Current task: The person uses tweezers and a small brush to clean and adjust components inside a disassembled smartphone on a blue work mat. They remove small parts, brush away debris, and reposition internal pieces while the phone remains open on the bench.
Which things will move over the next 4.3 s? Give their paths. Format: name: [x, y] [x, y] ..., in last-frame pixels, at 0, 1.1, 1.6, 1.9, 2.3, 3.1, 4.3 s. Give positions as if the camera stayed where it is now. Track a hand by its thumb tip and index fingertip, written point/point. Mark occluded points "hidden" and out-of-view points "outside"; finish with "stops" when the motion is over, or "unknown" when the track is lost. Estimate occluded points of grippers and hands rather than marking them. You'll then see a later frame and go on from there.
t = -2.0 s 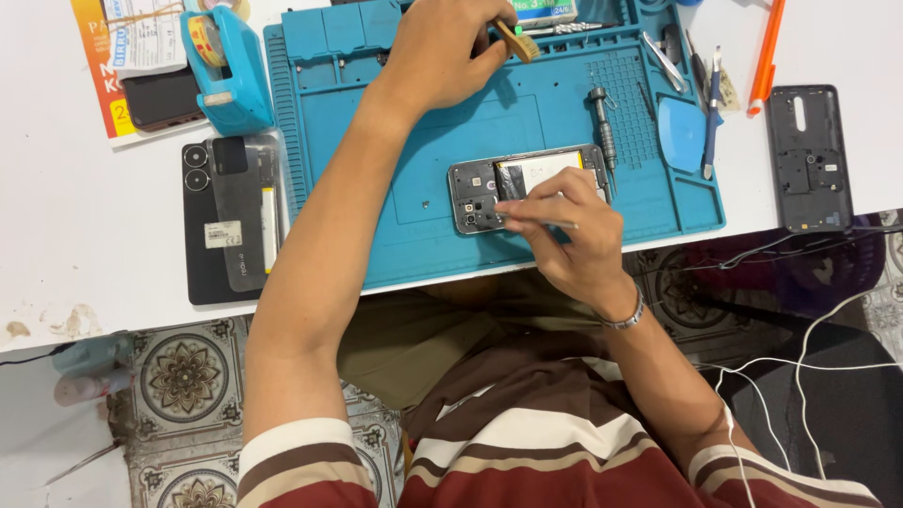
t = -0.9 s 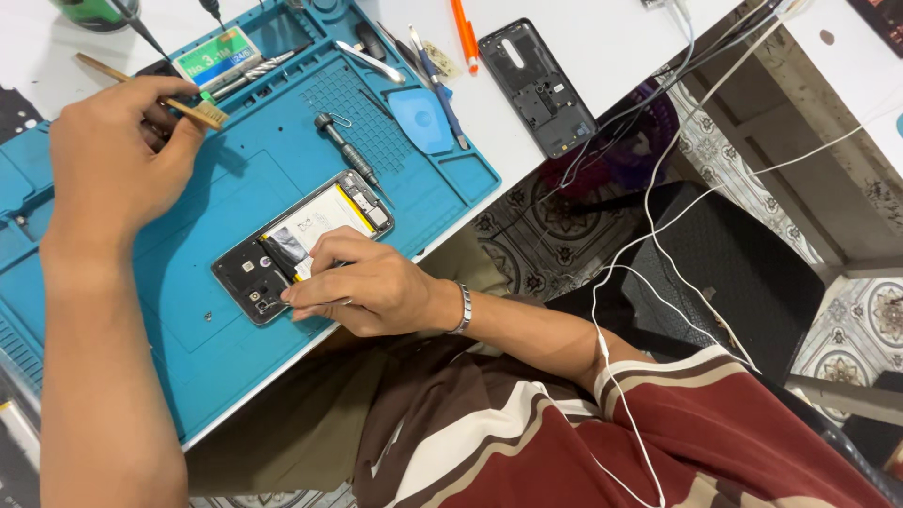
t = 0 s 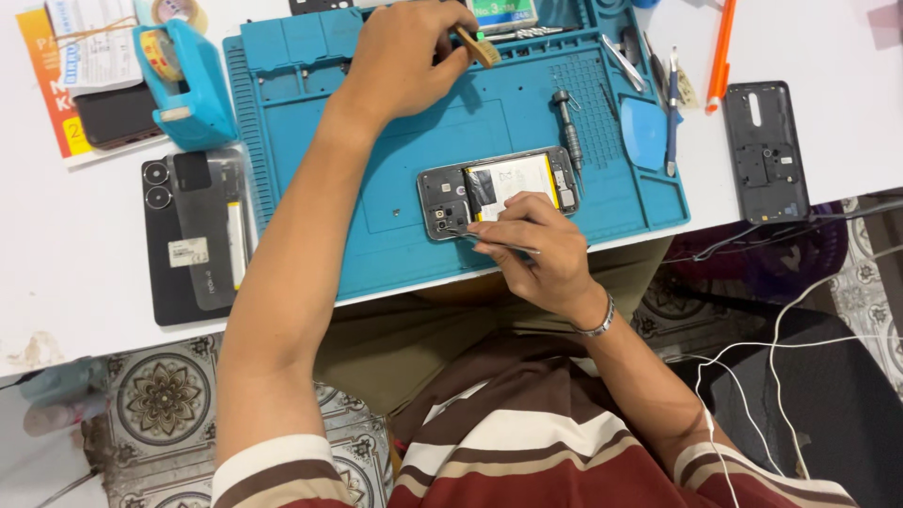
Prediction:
metal tweezers: [494, 243] [493, 223] [492, 222] [488, 224] [491, 224] [504, 176] [500, 178]
right hand: [477, 243]/[478, 224] [477, 221]/[480, 213] [477, 223]/[480, 212] [472, 224]/[473, 211] [476, 224]/[479, 214] [488, 183]/[492, 177] [481, 179]/[488, 175]

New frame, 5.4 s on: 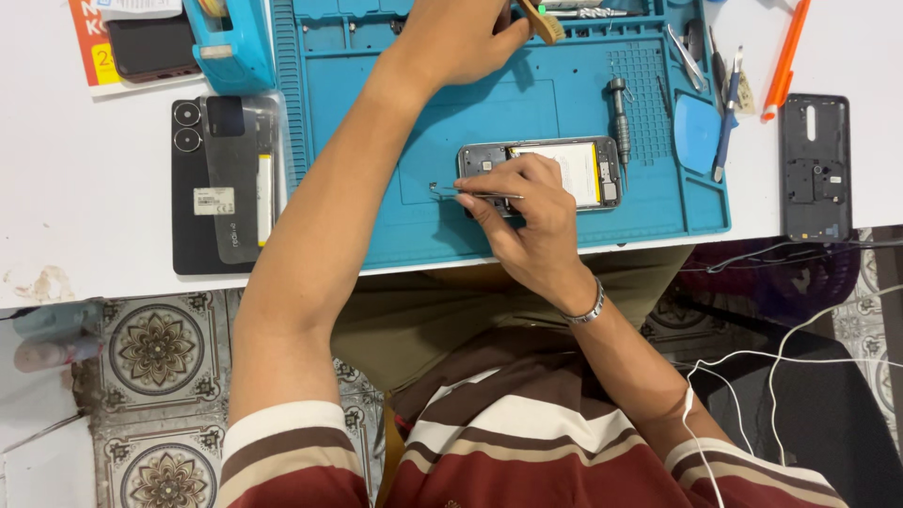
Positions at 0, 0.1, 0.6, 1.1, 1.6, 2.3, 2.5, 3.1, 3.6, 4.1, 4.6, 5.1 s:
metal tweezers: [480, 195] [475, 193] [474, 195] [475, 196] [478, 205] [482, 202] [485, 205] [483, 198] [524, 205] [503, 202] [506, 193] [513, 176]
right hand: [464, 200]/[464, 183] [461, 200]/[464, 184] [459, 203]/[461, 187] [459, 205]/[461, 190] [465, 208]/[463, 194] [467, 204]/[470, 188] [468, 209]/[471, 193] [472, 200]/[473, 188] [500, 198]/[502, 180] [492, 196]/[495, 187] [491, 190]/[491, 171] [499, 177]/[499, 166]

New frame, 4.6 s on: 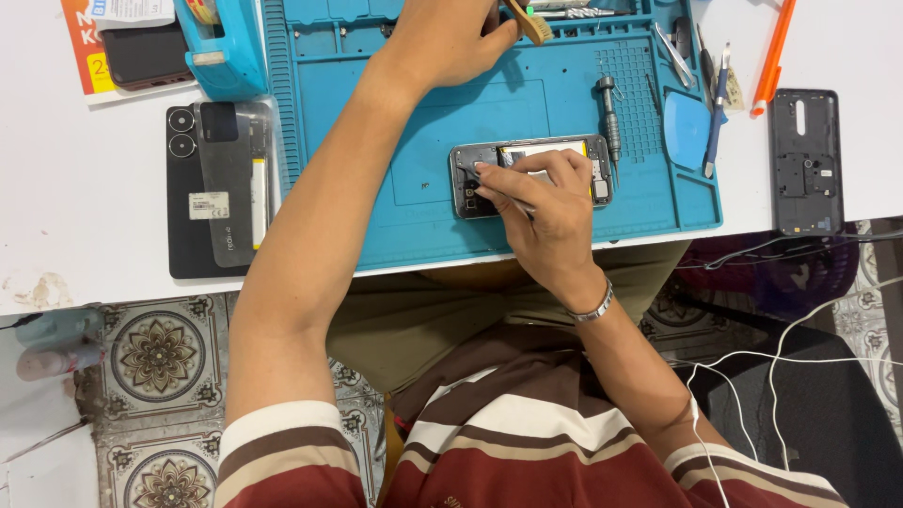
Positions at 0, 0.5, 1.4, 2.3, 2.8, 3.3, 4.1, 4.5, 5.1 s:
metal tweezers: [498, 190] [504, 174] [507, 171] [497, 189] [497, 191] [502, 183] [510, 178] [512, 185] [502, 188]
left hand: [511, 28]/[498, 15] [509, 29]/[492, 24] stops
right hand: [483, 188]/[483, 169] [490, 174]/[490, 164] [496, 170]/[491, 160] [484, 186]/[484, 171] [485, 186]/[485, 169] [492, 182]/[491, 168] [496, 179]/[496, 169] [495, 185]/[496, 173] [489, 185]/[490, 166]

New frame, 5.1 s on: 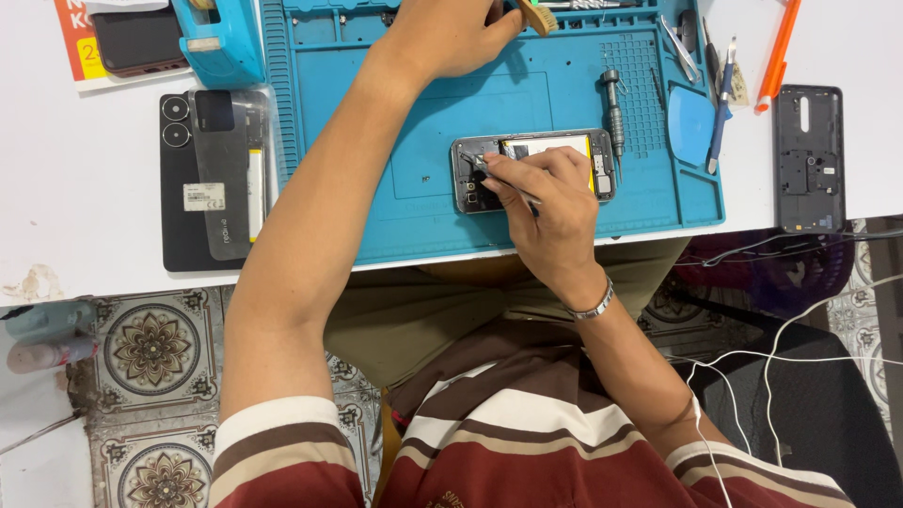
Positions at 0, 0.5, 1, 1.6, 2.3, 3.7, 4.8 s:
metal tweezers: [502, 181] [506, 174] [508, 169] [495, 189] [478, 176] [478, 182] [476, 184]
right hand: [489, 177]/[490, 158] [491, 176]/[494, 154] [492, 171]/[493, 154] [479, 190]/[483, 167] [464, 180]/[466, 164] [468, 186]/[466, 170] [466, 188]/[461, 175]

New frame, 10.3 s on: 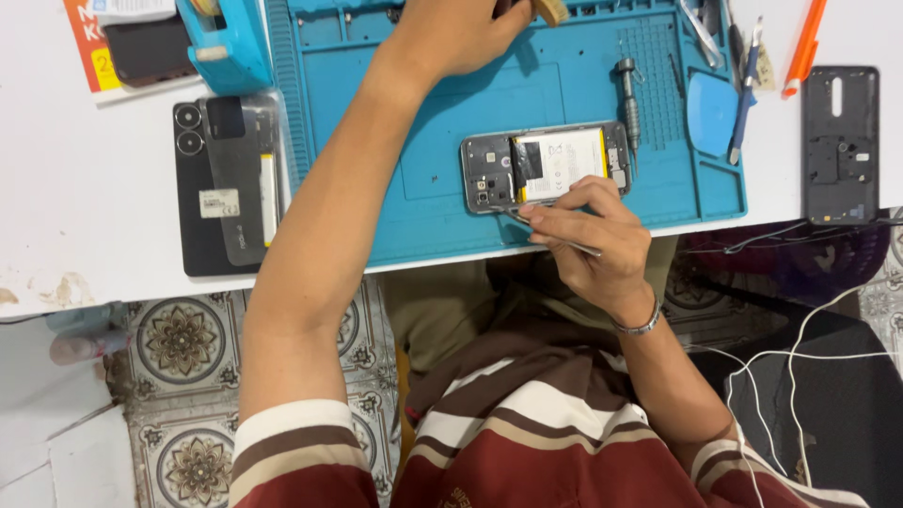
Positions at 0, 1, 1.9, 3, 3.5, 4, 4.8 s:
metal tweezers: [550, 234] [545, 230] [547, 218] [502, 187] [488, 171] [487, 172] [521, 190]
small wooden brush: [543, 4] outside stops
left hand: [526, 4]/[513, 7] [524, 9]/outside stops
right hand: [527, 230]/[533, 214] [529, 227]/[530, 214] [531, 216]/[530, 200] [488, 192]/[484, 174] [475, 179]/[471, 161] [473, 180]/[468, 163] [503, 186]/[500, 172]

